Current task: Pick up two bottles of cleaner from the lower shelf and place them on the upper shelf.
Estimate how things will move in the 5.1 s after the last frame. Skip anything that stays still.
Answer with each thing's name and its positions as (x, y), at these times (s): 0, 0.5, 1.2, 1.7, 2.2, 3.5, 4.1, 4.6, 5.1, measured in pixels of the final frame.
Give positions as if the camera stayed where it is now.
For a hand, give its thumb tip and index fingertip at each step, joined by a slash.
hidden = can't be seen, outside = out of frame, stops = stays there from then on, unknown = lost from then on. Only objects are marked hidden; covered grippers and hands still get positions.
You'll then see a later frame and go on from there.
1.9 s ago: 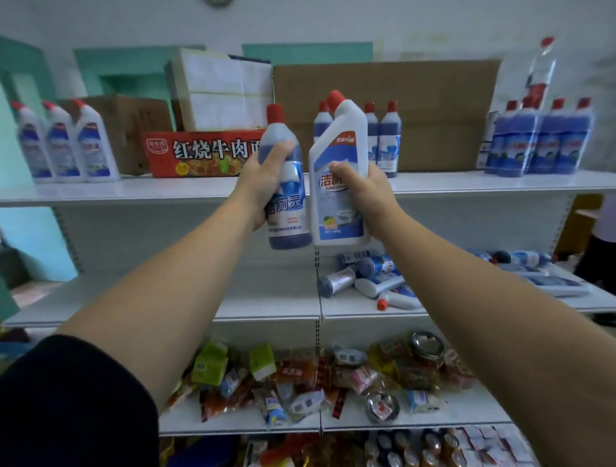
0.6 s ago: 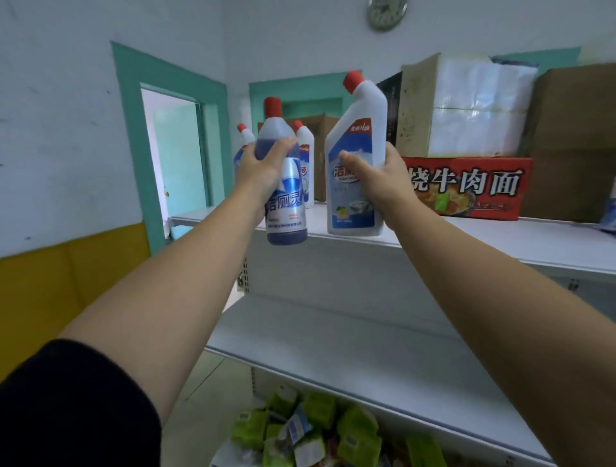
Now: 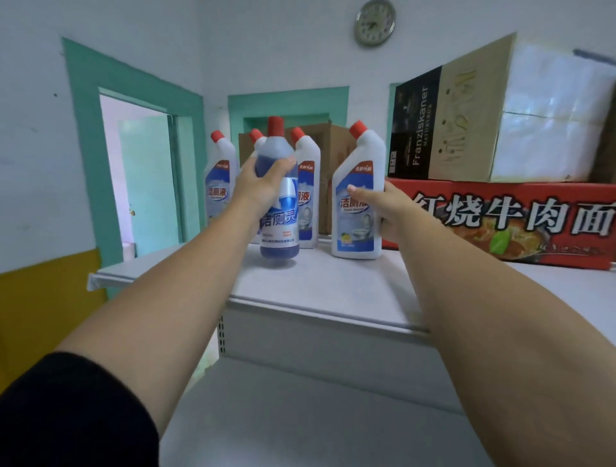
blue cleaner bottle with white label: (278, 191) (284, 198) (283, 199) (286, 202) (458, 214) outside outside outside outside
white angled-neck cleaner bottle: (358, 195) (347, 194) stops
left hand: (290, 157)/(275, 158) (299, 170)/(292, 171) (298, 173)/(289, 172) (304, 172)/(300, 172) (514, 163)/(479, 168) outside outside outside outside
right hand: (344, 192)/(351, 186) (332, 192)/(341, 186) (330, 207)/(339, 206) (375, 264)/(379, 268) (579, 313)/(570, 312) outside outside outside outside

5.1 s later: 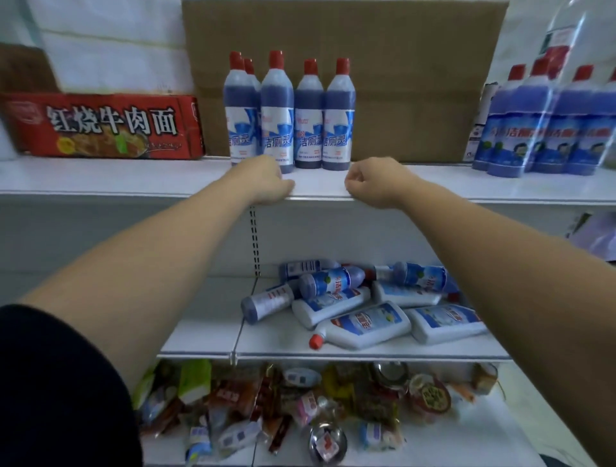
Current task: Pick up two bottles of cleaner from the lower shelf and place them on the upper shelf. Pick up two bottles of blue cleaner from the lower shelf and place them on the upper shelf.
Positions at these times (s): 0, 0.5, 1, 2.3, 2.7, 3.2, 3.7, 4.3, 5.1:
blue cleaner bottle with white label: (270, 301) (270, 301) (270, 301) (270, 298) (267, 294) (286, 300) (262, 243) (301, 137) (536, 108)
purple-blue cleaner bottle with blue label: (332, 281) (332, 281) (332, 281) (333, 271) (331, 281) (333, 303) (346, 254) (389, 132) outside
left hand: (290, 178)/(277, 189) (282, 232)/(277, 206) (263, 320)/(251, 318) (274, 308)/(256, 291) (280, 302)/(268, 301) (297, 302)/(297, 307) (280, 216)/(301, 236) (334, 107)/(340, 122) (593, 79)/(548, 88)
right hand: (350, 180)/(348, 185) (349, 223)/(346, 223) (358, 311)/(364, 322) (330, 256)/(351, 264) (320, 268)/(329, 271) (319, 273)/(319, 284) (326, 196)/(318, 213) (374, 87)/(373, 111) outside

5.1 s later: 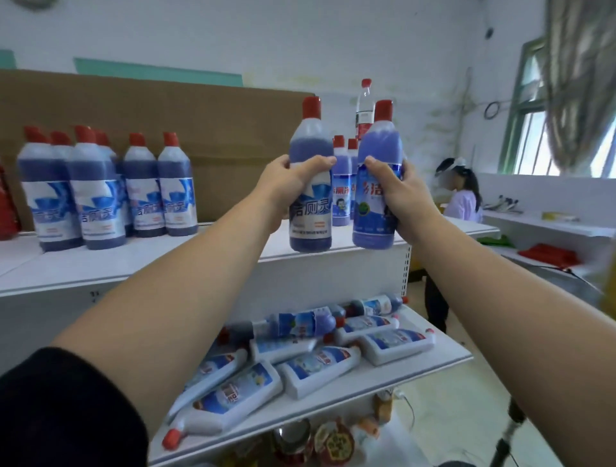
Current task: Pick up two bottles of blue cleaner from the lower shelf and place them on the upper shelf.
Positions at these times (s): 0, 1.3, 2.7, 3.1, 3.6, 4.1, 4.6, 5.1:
blue cleaner bottle with white label: (311, 179) (333, 184) (265, 180) (151, 179) (137, 191) (128, 189) (119, 189) (119, 189)
purple-blue cleaner bottle with blue label: (378, 178) (363, 183) stops
left hand: (334, 160)/(319, 163) (341, 172)/(326, 169) (269, 155)/(236, 157) (171, 154)/(134, 142) (159, 175)/(134, 141) (144, 178)/(121, 161) (127, 181)/(116, 153) (139, 254)/(122, 268)
right hand: (360, 158)/(371, 162) (356, 173)/(360, 171) (306, 226)/(306, 229) (222, 226)/(226, 227) (205, 222)/(218, 226) (210, 224)/(219, 231) (208, 226)/(220, 231) (211, 248)/(216, 254)

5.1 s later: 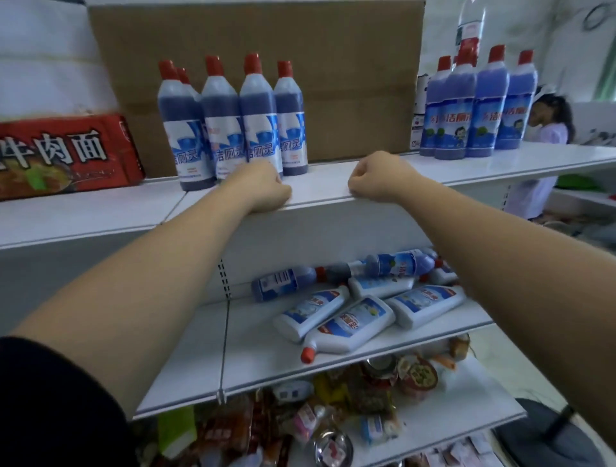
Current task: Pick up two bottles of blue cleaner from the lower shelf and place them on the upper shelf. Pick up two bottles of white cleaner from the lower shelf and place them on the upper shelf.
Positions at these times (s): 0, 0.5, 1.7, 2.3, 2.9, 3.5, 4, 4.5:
white angled-neck cleaner bottle: (311, 311) (311, 311) (311, 311) (313, 315) (279, 322) (275, 361) outside hidden
white angled-neck cleaner bottle: (350, 325) (350, 325) (350, 325) (344, 338) (363, 310) (375, 337) outside outside
left hand: (284, 190)/(271, 203) (296, 196)/(292, 204) (303, 316)/(293, 326) (325, 315)/(302, 317) (295, 332)/(279, 325) (296, 364)/(287, 371) outside unknown
right hand: (352, 181)/(351, 189) (385, 188)/(381, 190) (365, 331)/(358, 304) (358, 347)/(338, 312) (348, 318)/(367, 309) (356, 329)/(369, 331) outside unknown

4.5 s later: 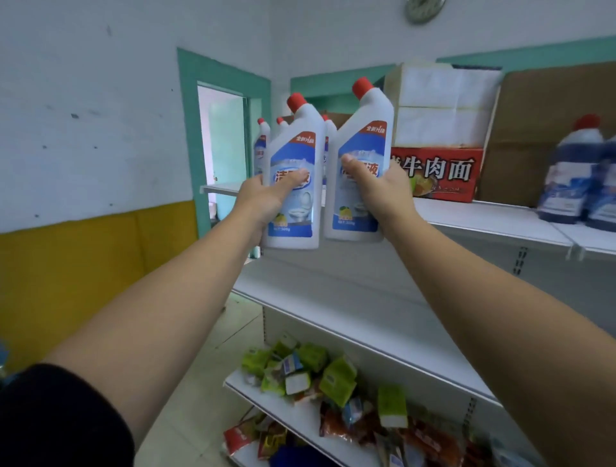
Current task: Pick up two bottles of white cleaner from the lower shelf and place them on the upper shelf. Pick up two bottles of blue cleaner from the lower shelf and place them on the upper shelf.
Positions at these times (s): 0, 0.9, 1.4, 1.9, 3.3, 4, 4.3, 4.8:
white angled-neck cleaner bottle: (294, 179) (244, 146) (240, 151) (243, 150) (242, 147) hidden hidden hidden
white angled-neck cleaner bottle: (358, 168) (277, 145) (259, 151) (258, 151) (262, 151) hidden hidden hidden
left hand: (306, 172)/(295, 178) (252, 139)/(250, 143) (248, 148)/(253, 149) (253, 151)/(250, 138) (257, 181)/(259, 179) (438, 250)/(437, 247) (572, 341)/(557, 330) outside
right hand: (342, 157)/(351, 160) (272, 139)/(284, 139) (261, 148)/(273, 150) (265, 160)/(278, 151) (279, 178)/(288, 180) (477, 278)/(499, 272) outside outside

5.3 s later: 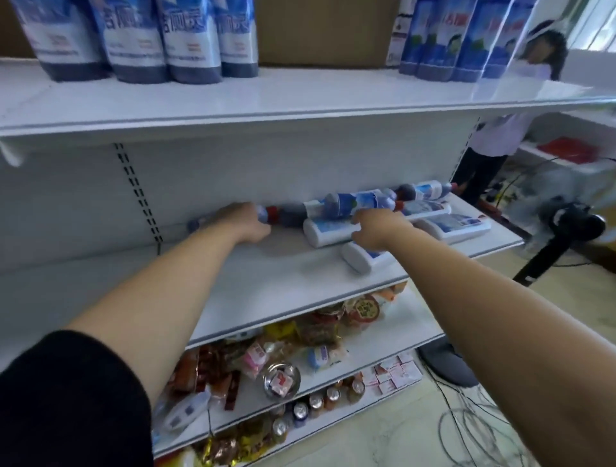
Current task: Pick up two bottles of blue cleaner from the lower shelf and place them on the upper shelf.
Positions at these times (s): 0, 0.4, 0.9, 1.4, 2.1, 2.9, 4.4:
purple-blue cleaner bottle with blue label: (231, 218) (231, 218) (241, 232) (226, 209) (289, 259) (379, 40) outside
blue cleaner bottle with white label: (304, 211) (304, 211) (302, 214) (289, 183) (374, 255) outside outside
left hand: (266, 229)/(261, 227) (245, 228)/(228, 218) (242, 247)/(225, 223) (246, 219)/(215, 209) (332, 246)/(307, 255) unknown
right hand: (355, 232)/(354, 217) (317, 225)/(315, 214) (299, 214)/(294, 199) (276, 182)/(293, 170) (350, 211)/(358, 223) outside outside

